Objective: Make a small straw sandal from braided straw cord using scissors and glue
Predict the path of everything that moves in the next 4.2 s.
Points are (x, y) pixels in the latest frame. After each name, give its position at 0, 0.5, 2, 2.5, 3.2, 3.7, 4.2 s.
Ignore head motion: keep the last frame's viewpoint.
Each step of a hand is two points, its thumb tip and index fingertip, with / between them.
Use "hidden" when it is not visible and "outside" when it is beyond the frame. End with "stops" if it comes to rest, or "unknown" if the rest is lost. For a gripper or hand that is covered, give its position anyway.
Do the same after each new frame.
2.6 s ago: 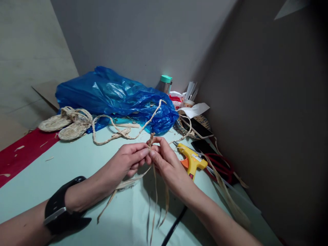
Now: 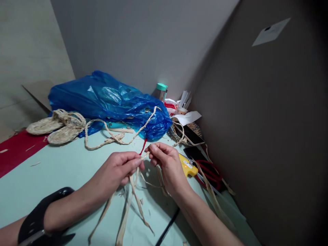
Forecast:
bundle of straw strips: (137, 167) (119, 158) (135, 161) (136, 165) (132, 162) (129, 161) (127, 161)
left hand: (144, 157)/(143, 169) (131, 146)/(129, 154) (144, 144)/(151, 144) (147, 151)/(150, 157) (142, 142)/(143, 148) (139, 138)/(139, 143) (139, 141)/(132, 149)
right hand: (153, 142)/(149, 151) (138, 158)/(138, 161) (153, 148)/(150, 153) (152, 145)/(150, 149) (141, 151)/(136, 154) (138, 149)/(132, 149) (136, 156)/(131, 158)

